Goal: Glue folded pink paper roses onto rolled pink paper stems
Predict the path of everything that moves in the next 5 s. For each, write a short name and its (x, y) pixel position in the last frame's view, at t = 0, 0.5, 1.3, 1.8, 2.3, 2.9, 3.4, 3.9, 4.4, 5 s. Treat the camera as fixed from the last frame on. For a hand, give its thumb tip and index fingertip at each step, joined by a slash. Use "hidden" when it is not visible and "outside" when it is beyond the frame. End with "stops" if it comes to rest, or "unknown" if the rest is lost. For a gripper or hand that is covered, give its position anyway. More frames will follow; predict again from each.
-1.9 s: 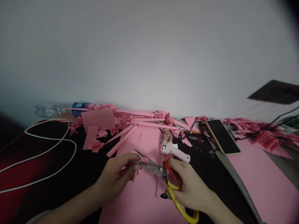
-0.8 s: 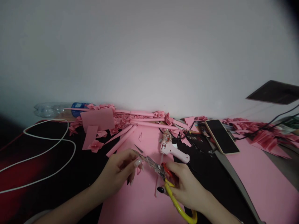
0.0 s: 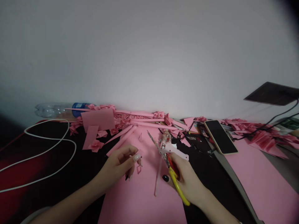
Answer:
scissors with red and yellow handles: (168, 166) (164, 160) (161, 162) (161, 162) (166, 153) (178, 140) (200, 132) (187, 135) (187, 140) (188, 136)
thin bent pink paper sliver: (139, 169) (146, 165) stops
left hand: (139, 154)/(138, 159) (138, 151)/(138, 142) (136, 156)/(140, 154) (132, 150)/(135, 151) (127, 139)/(129, 139) (127, 138)/(128, 135) (130, 144)/(128, 142) (129, 145)/(128, 147) (130, 146)/(125, 153) (153, 176)/(148, 186)
right hand: (165, 175)/(173, 171) (169, 168)/(168, 159) (165, 166)/(165, 153) (165, 167)/(164, 154) (170, 160)/(170, 150) (179, 147)/(182, 138) (198, 138)/(199, 138) (189, 140)/(190, 134) (191, 143)/(187, 138) (150, 189)/(155, 190)

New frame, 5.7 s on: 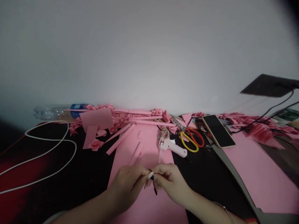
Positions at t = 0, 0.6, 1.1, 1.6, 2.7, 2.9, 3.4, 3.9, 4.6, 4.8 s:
white hot glue gun: (169, 144) (169, 144) (169, 144) (169, 144) (171, 140) (174, 138) (163, 143) stops
long folded pink paper strip: (134, 157) (134, 157) (134, 157) (134, 157) (131, 155) (133, 150) (133, 151) (150, 166) (151, 159) (152, 158)
left hand: (146, 173)/(146, 184) (146, 168)/(140, 181) (129, 148)/(123, 157) (130, 148)/(123, 154) (136, 146)/(136, 144) (136, 147)/(137, 146) (137, 149)/(136, 143) (147, 169)/(152, 165) (137, 160)/(140, 162) (139, 158)/(142, 157)
right hand: (149, 177)/(147, 187) (153, 182)/(154, 192) (168, 159)/(171, 167) (187, 137)/(185, 137) (175, 146)/(173, 137) (176, 147)/(172, 139) (170, 149)/(168, 138) (164, 163)/(161, 164) (166, 162)/(161, 162) (166, 160)/(163, 161)

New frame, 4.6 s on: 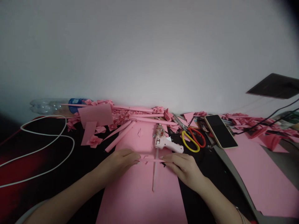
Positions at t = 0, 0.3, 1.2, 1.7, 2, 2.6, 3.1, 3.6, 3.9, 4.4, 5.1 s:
long folded pink paper strip: (151, 159) (153, 158) (140, 154) (140, 151) (140, 146) (141, 147) (140, 147) (140, 147) (140, 147) (140, 149) (139, 150)
left hand: (137, 159)/(140, 161) (139, 157)/(142, 156) (144, 156)/(148, 149) (144, 151)/(147, 144) (141, 146)/(145, 146) (142, 151)/(146, 144) (140, 150)/(142, 152) (138, 150)/(142, 152) (140, 151)/(145, 145) (141, 150)/(147, 139) (138, 138)/(142, 146)
right hand: (167, 163)/(162, 162) (167, 160)/(164, 161) (152, 170)/(146, 160) (148, 156)/(144, 158) (143, 151)/(141, 151) (143, 153)/(139, 151) (143, 154)/(139, 153) (145, 154)/(138, 153) (144, 153)/(139, 143) (145, 155)/(141, 143) (141, 143)/(141, 145)

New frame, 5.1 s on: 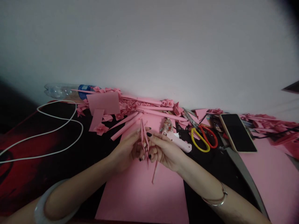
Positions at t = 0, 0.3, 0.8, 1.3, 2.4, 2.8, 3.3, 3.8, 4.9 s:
long folded pink paper strip: (145, 143) (144, 142) (143, 144) (144, 141) (146, 140) (145, 140) (145, 138) stops
left hand: (145, 130)/(149, 139) (147, 132)/(147, 140) (146, 131)/(143, 139) (146, 132)/(144, 144) (147, 133)/(149, 146) (147, 133)/(148, 143) (146, 131)/(146, 141) (146, 131)/(146, 142) (144, 128)/(144, 138)
right hand: (148, 136)/(147, 138) (147, 137)/(145, 142) (146, 140)/(148, 140) (149, 135)/(148, 142) (149, 137)/(151, 146) (150, 137)/(150, 146) (148, 139)/(148, 144) (148, 140)/(148, 141) (146, 139)/(148, 137)

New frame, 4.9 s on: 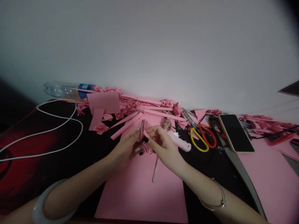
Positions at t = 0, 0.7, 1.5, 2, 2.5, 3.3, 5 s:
long folded pink paper strip: (144, 136) (142, 142) (147, 133) (155, 141) (156, 149) (154, 153) (154, 150)
left hand: (144, 127)/(144, 137) (144, 134)/(140, 142) (143, 133)/(138, 135) (140, 140)/(141, 144) (137, 147)/(142, 151) (139, 152)/(142, 161) (144, 150)/(141, 154)
right hand: (146, 138)/(148, 136) (148, 147)/(151, 154) (161, 136)/(161, 140) (170, 144)/(166, 145) (171, 153)/(164, 151) (166, 158)/(162, 162) (165, 154)/(159, 149)

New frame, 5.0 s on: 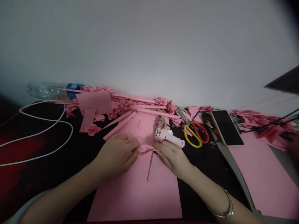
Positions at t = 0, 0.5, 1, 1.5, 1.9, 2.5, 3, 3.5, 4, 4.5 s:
white hot glue gun: (165, 135) (165, 135) (165, 135) (165, 135) (165, 135) (165, 135) (165, 135) (165, 135) (164, 130) (181, 127)
long folded pink paper strip: (148, 149) (147, 153) (146, 153) (147, 153) (145, 159) (145, 155) (151, 146) (153, 139) (135, 120) (139, 125)
right hand: (158, 151)/(152, 148) (155, 155)/(148, 153) (154, 157)/(148, 154) (154, 158)/(147, 153) (154, 160)/(147, 157) (157, 158)/(148, 155) (166, 149)/(158, 144) (167, 143)/(164, 131) (170, 135)/(170, 126) (172, 135)/(174, 135)

